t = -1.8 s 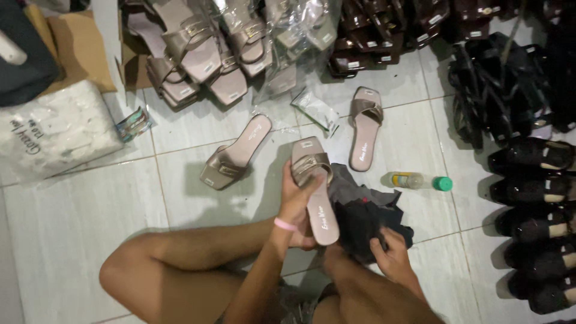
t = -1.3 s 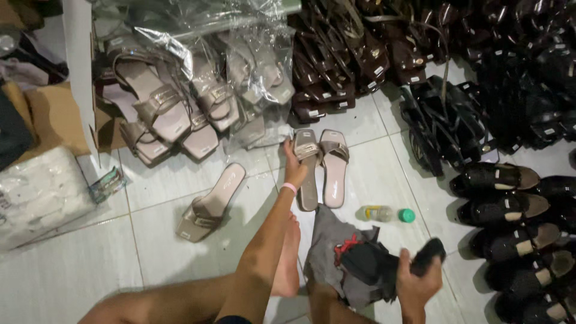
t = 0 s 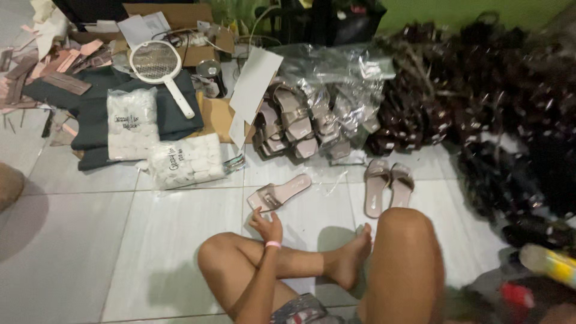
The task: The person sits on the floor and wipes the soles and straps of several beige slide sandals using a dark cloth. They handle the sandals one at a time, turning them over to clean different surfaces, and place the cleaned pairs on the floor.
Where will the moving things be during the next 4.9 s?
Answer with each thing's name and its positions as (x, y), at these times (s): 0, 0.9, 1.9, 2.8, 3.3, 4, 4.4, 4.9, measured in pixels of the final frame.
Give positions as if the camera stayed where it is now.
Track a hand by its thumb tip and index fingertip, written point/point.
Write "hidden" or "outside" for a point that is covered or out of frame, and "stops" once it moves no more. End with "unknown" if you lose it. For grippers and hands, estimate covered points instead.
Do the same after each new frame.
dark cloth: (491, 302) (469, 245) (472, 257) (419, 258) (407, 251) (404, 234) (401, 229) (393, 243)
small bottle with green cap: (551, 264) (488, 229) (446, 214) stops
beige slide sandal: hidden (282, 112) (281, 139) (291, 180) (272, 188) (265, 198) (269, 201) (298, 209)
beige slide sandal: (292, 112) (287, 118) (291, 158) (293, 198) (273, 206) (270, 213) (283, 227) (298, 237)
beige slide sandal: hidden hidden (338, 140) (304, 187) (246, 189) stops
left hand: (272, 210)/(258, 204) (297, 112)/(267, 112) (278, 153)/(276, 152) (293, 189)/(279, 181) (273, 200)/(261, 192) (263, 210)/(251, 201) (262, 212)/(262, 201) (290, 221)/(281, 200)
right hand: (531, 258)/(569, 279) (494, 203)/(519, 216) (485, 245)/(488, 239) (397, 242)/(396, 239) (388, 232)/(385, 229) (390, 225)/(389, 224) (384, 217)/(382, 217) (329, 243)/(331, 229)

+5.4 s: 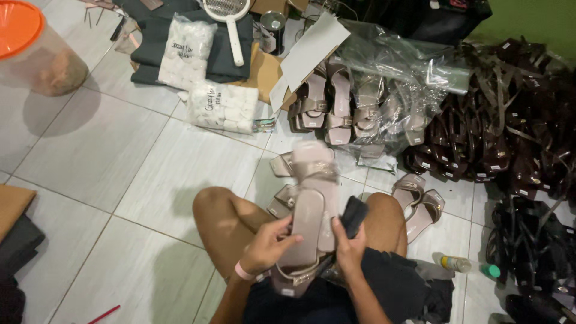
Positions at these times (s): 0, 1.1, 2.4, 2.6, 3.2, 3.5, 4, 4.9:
dark cloth: (396, 277) (404, 275) (393, 262) (390, 265) (398, 264) (393, 265) (396, 265) (388, 255)
beige slide sandal: (318, 189) (300, 192) (310, 189) (308, 194) (317, 205) (303, 219) (305, 220) (318, 221)
beige slide sandal: (301, 241) (245, 241) stops
left hand: (299, 238)/(299, 213) (277, 186)/(308, 182) (301, 210)/(299, 182) (304, 216)/(300, 185) (314, 227)/(306, 192) (297, 215)/(293, 192) (296, 218)/(288, 187) (303, 242)/(322, 228)
right hand: (336, 222)/(343, 216) (337, 230)/(341, 222) (330, 224)/(343, 202) (324, 227)/(330, 210) (335, 223)/(330, 208) (335, 233)/(344, 232) (331, 234)/(344, 227) (341, 216)/(351, 205)

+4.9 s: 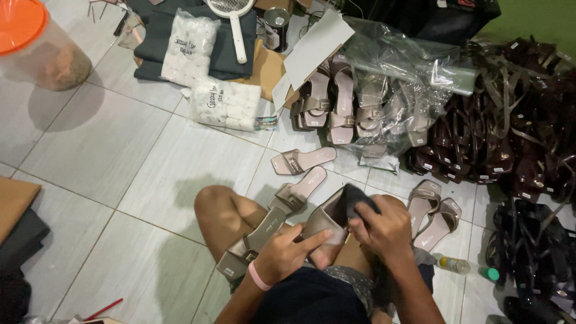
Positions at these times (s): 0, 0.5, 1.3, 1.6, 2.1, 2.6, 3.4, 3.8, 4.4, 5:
dark cloth: (396, 261) (385, 255) (403, 270) (404, 271) (393, 274) (385, 268) (380, 256) (400, 266) (395, 263) (403, 272)
beige slide sandal: (324, 225) (327, 224) (308, 226) (313, 234) (312, 243) (311, 224) (314, 221) (318, 210) (325, 210) (322, 209)
left hand: (308, 246)/(328, 234) (304, 230)/(303, 196) (307, 230)/(301, 206) (311, 236)/(303, 215) (313, 244)/(303, 210) (301, 226)/(293, 200) (309, 203)/(308, 187) (308, 203)/(302, 179) (312, 205)/(328, 204) (309, 203)/(329, 200)
right hand: (348, 219)/(358, 207) (360, 194)/(367, 188) (333, 248)/(356, 247) (334, 252)/(357, 248) (339, 259)/(356, 243) (358, 227)/(363, 220) (361, 208)/(363, 206) (330, 246)/(319, 227) (331, 238)/(331, 227) (339, 244)/(328, 226)

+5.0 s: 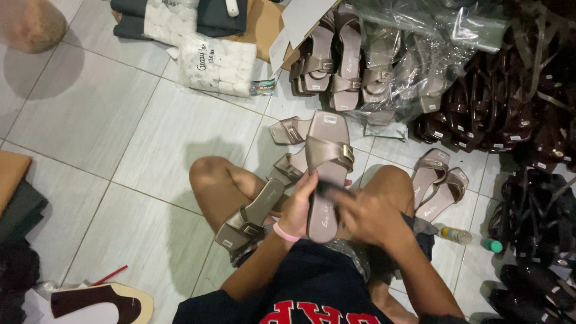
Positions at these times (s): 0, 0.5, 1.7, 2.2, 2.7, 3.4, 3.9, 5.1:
dark cloth: (409, 241) (410, 236) (421, 260) (435, 259) (413, 269) (419, 265) (422, 261) (418, 208)
small bottle with green cap: (470, 238) (470, 238) (470, 238) (470, 238) (470, 238) (519, 284) (507, 262) (482, 246)
beige slide sandal: (327, 176) (325, 181) (362, 179) (374, 157) stops
beige slide sandal: (249, 216) (249, 216) (249, 216) (249, 216) (249, 216) (272, 217) (325, 217) (328, 175)
left hand: (313, 171)/(334, 168) (309, 173)/(337, 175) (361, 184)/(365, 173) (310, 193)/(303, 178) (191, 264)/(195, 261) (243, 195)/(253, 192) (327, 204)/(328, 186) (343, 171)/(323, 150)
right hand: (344, 212)/(332, 194) (355, 222)/(344, 208) (501, 292)/(482, 289) (490, 260)/(523, 278) (467, 243)/(484, 250) (501, 284)/(488, 269) (551, 286)/(556, 318) (370, 172)/(366, 160)

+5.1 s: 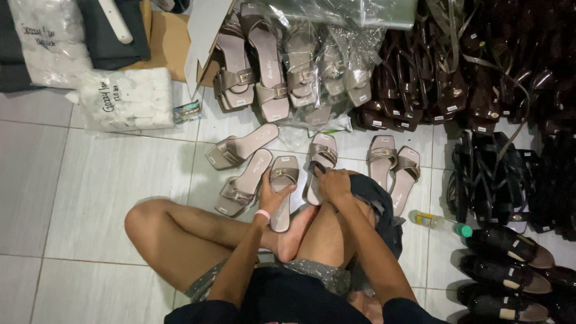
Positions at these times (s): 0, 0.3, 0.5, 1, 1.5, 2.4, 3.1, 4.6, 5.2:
dark cloth: (376, 207) (374, 208) (377, 214) (365, 261) (356, 277) (356, 271) (342, 275) (329, 281) (341, 280)
beige slide sandal: (282, 191) (282, 191) (277, 191) (283, 219) (286, 226) (296, 217) (279, 233) (278, 220) (275, 233)
left hand: (294, 187)/(269, 167) (288, 183)/(273, 168) (273, 180)/(274, 179) (271, 218)/(271, 190) (272, 226)/(272, 196) (272, 255)/(265, 216) (225, 243)/(257, 206) (275, 284)/(260, 227) (254, 275)/(255, 216)
right hand: (323, 179)/(318, 166) (320, 172)/(317, 160) (323, 192)/(317, 177) (313, 230)/(312, 225) (301, 253)/(302, 253) (319, 226)/(319, 222) (302, 230)/(307, 221) (285, 239)/(304, 216) (289, 255)/(299, 252)

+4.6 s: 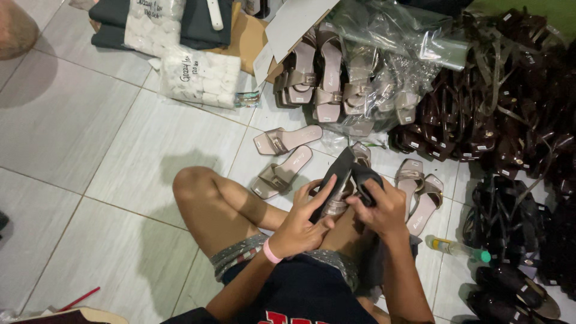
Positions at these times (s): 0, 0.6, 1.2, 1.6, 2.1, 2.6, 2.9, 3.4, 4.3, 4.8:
dark cloth: (378, 238) (386, 242) (389, 242) (386, 245) (379, 250) (379, 250) (382, 246) (385, 245) (364, 264) (334, 241)
beige slide sandal: (331, 189) (324, 201) (320, 197) (314, 198) (308, 190) (302, 181) (300, 185) (300, 188) (288, 200) (293, 216)
left hand: (340, 224)/(333, 178) (326, 212)/(325, 173) (311, 212)/(319, 174) (279, 177)/(311, 162) (287, 172)/(310, 171) (271, 169)/(308, 166) (268, 172)/(303, 167) (273, 179)/(306, 180) (268, 184)/(297, 193) (291, 190)/(293, 184)
right hand: (343, 199)/(362, 183) (339, 217)/(350, 215) (332, 224)/(339, 214) (325, 216)/(325, 212) (321, 278)/(324, 269) (315, 270)/(320, 257) (325, 249)/(330, 238) (304, 212)/(306, 200) (291, 230)/(295, 218) (311, 226)/(311, 214)

